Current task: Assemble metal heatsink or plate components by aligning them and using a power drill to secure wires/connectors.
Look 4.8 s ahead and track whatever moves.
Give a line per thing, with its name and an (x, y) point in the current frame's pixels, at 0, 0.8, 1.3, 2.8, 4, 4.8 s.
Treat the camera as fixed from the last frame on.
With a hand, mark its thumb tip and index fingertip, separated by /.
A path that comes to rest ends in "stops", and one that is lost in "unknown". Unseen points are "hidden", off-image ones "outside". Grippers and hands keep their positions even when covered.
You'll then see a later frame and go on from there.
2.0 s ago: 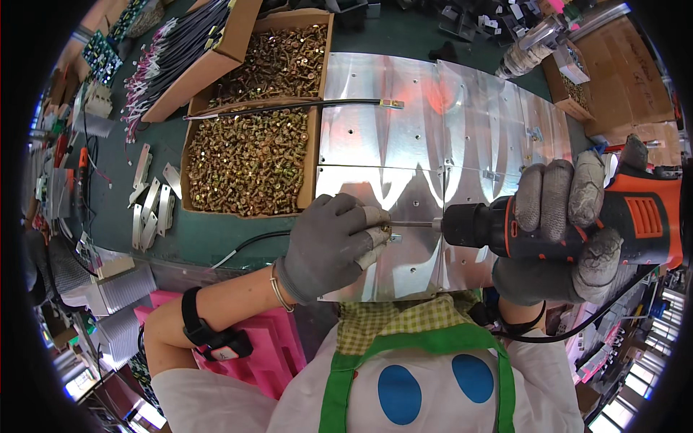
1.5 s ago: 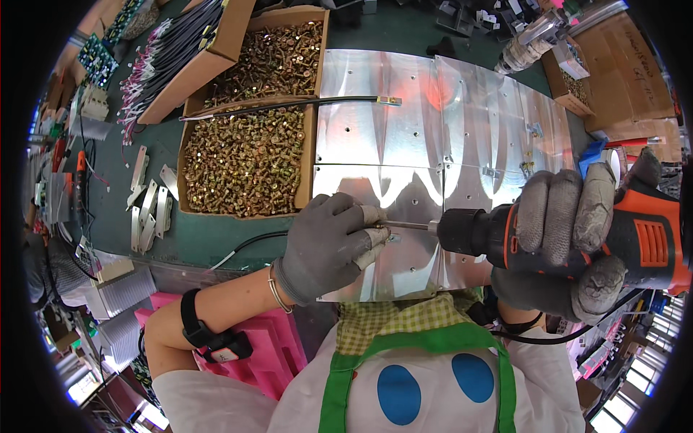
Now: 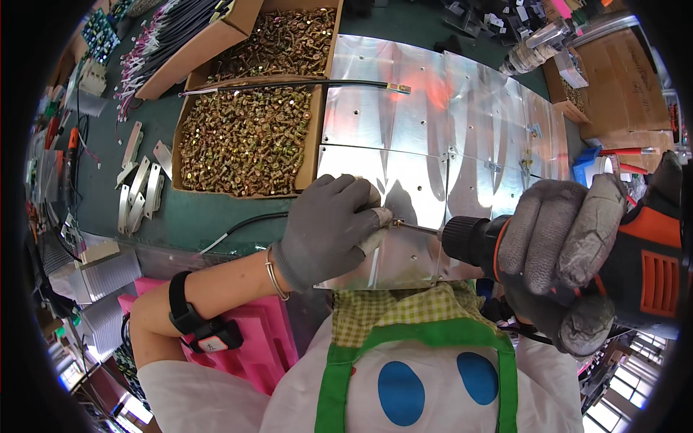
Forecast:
orange and black power drill: (590, 260) (570, 315) (580, 278) (596, 187) hidden hidden
small metal clip: hidden hidden hidden hidden (528, 131) (545, 141)
left hand: (376, 233)/(386, 217) (378, 228)/(380, 223) (381, 229)/(381, 219) (268, 66)/(274, 35) unknown
right hand: (573, 340)/(591, 246) (490, 383)/(559, 43) (469, 394)/(486, 268) (592, 195)/(594, 181) (535, 138)/(530, 117) (555, 164)/(551, 143)

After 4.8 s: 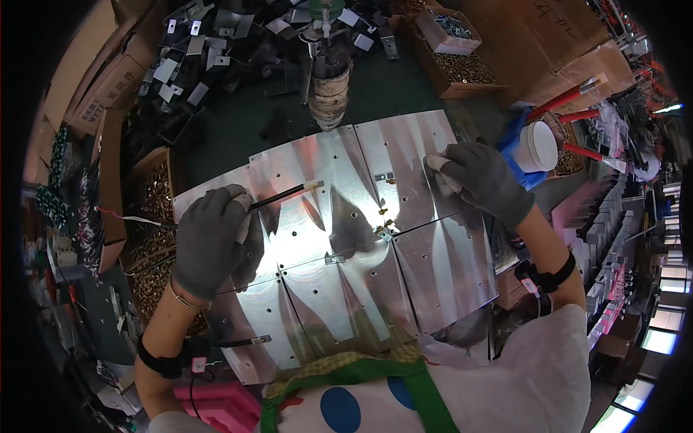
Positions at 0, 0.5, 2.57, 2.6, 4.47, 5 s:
orange and black power drill: hidden hidden hidden hidden (526, 146) (410, 87)
black cable with metal terminal: (222, 213) (220, 218) (246, 208) stops
small metal clip: (428, 162) (432, 165) (328, 192) (328, 192) (328, 192) hidden
left hand: (242, 219)/(245, 200) (246, 219)/(247, 201) (315, 200)/(317, 186) (315, 200)/(317, 186) (314, 201)/(316, 189) (319, 206)/(323, 188)
right hand: (454, 180)/(435, 163) (439, 174)/(445, 162) (378, 175)/(379, 152) (409, 162)/(410, 135) (572, 141)/(541, 117) (497, 90)/outside

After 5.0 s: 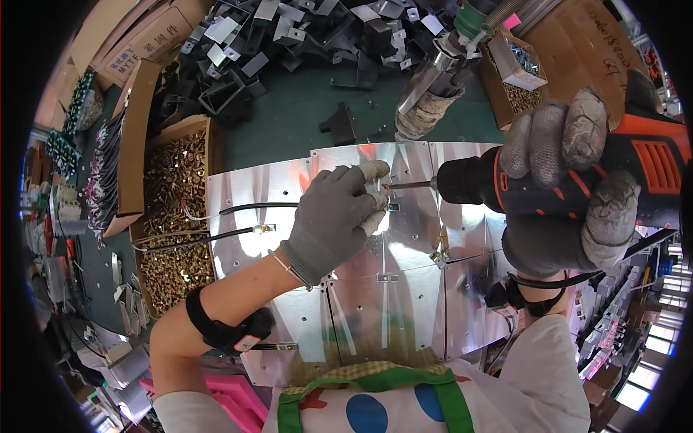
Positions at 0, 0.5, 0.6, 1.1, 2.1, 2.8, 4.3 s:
orange and black power drill: (574, 173) (566, 173) (563, 171) (565, 170) (519, 153) (524, 159) (635, 182)
left hand: (375, 217)/(385, 201) (380, 215)/(382, 204) (379, 215)/(382, 204) (377, 215)/(382, 201) (379, 210)/(378, 199) (383, 209)/(379, 200) (350, 211)/(349, 198)
right hand: (637, 218)/(620, 92) (613, 224)/(605, 123) (616, 217)/(607, 88) (628, 208)/(592, 123) (512, 191)/(463, 140) (470, 167)/(441, 143) (622, 198)/(582, 142)

